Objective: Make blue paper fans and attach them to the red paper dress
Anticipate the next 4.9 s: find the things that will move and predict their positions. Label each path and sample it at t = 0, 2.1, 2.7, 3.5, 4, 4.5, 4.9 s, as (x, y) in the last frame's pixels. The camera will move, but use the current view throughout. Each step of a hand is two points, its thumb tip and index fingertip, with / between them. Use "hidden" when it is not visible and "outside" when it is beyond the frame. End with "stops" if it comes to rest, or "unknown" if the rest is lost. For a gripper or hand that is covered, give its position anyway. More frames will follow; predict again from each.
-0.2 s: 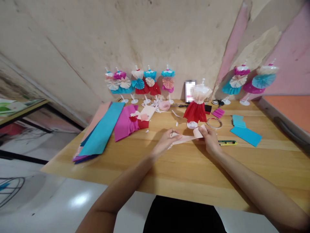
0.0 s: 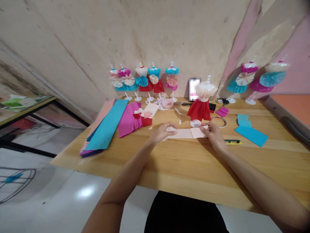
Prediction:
pale pink paper strip: (186, 133) (174, 139) (194, 142) (186, 167) (190, 158) (185, 154) (184, 156)
left hand: (177, 133)/(177, 129) (194, 155)/(194, 137) (197, 174)/(192, 150) (192, 167)/(198, 152) (191, 165)/(196, 153) (189, 153)/(185, 138) (183, 146)/(182, 135)
right hand: (202, 128)/(202, 126) (193, 138)/(193, 138) (217, 130)/(219, 130) (204, 138)/(204, 140) (222, 130)/(224, 128) (212, 137)/(211, 134) (191, 163)/(185, 156)

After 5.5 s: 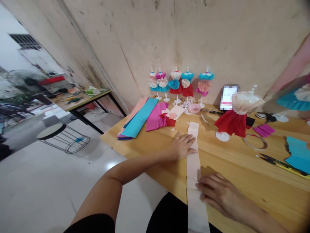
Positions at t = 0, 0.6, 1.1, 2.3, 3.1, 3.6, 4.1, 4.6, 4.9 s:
pale pink paper strip: (194, 168) (208, 146) (208, 140) (209, 136) (211, 137) stops
left hand: (197, 152)/(197, 138) (212, 130)/(210, 123) (207, 125)/(213, 120) (212, 164)/(212, 160) (215, 164)/(212, 162) (214, 162)/(212, 163) (213, 160)/(214, 162) (214, 162)/(213, 163) (214, 164)/(210, 163)
right hand: (204, 197)/(197, 187) (212, 185)/(204, 170) (212, 176)/(207, 163) (216, 164)/(215, 161) (219, 163)/(216, 163) (217, 165)/(218, 165) (217, 165)/(219, 164) (220, 164)/(219, 164) (220, 165)/(219, 165)

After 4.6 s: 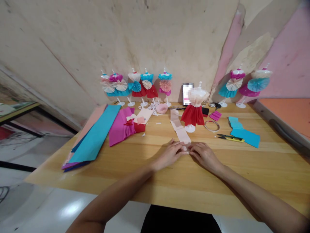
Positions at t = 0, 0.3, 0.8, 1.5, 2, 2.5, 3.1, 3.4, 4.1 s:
small pleated magenta paper: (215, 115) (215, 115) (215, 115) (215, 115) (215, 115) (215, 115) (215, 115) (215, 115) (207, 114)
right hand: (191, 152)/(191, 153) (192, 153)/(191, 153) (192, 153)/(192, 154) (191, 153)/(191, 153) (191, 152)/(190, 153) (191, 153)/(191, 154) (197, 147)/(196, 145) (219, 114)/(222, 113) (209, 116)/(213, 112)

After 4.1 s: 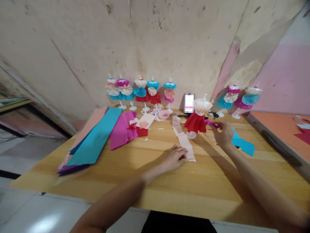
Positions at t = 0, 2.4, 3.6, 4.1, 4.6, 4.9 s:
pale pink paper strip: (183, 138) (183, 139) (178, 135) (166, 126) stops
light blue paper strip: (234, 133) hidden (203, 130) (198, 145) (200, 148) (201, 149)
small pleated magenta paper: (209, 122) (216, 127) stops
left hand: (188, 160)/(187, 161) (189, 162)/(188, 161) (187, 156)/(187, 144) (165, 135)/(159, 132) (203, 150)/(200, 146) (200, 151)/(198, 150)

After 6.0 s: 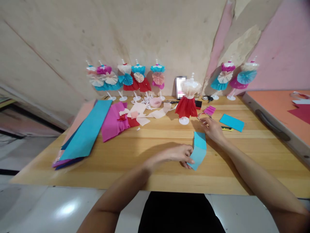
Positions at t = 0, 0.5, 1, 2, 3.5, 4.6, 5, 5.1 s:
light blue paper strip: (199, 149) (195, 149) (200, 150) (195, 147) (178, 131) stops
left hand: (197, 164)/(194, 158) (193, 166)/(189, 158) (194, 172)/(186, 168) (195, 167)/(202, 152) (180, 150)/(180, 149) stops
right hand: (200, 126)/(200, 122) (199, 141)/(199, 141) (209, 121)/(208, 120) (208, 118)/(208, 115) (186, 151)/(183, 149) stops

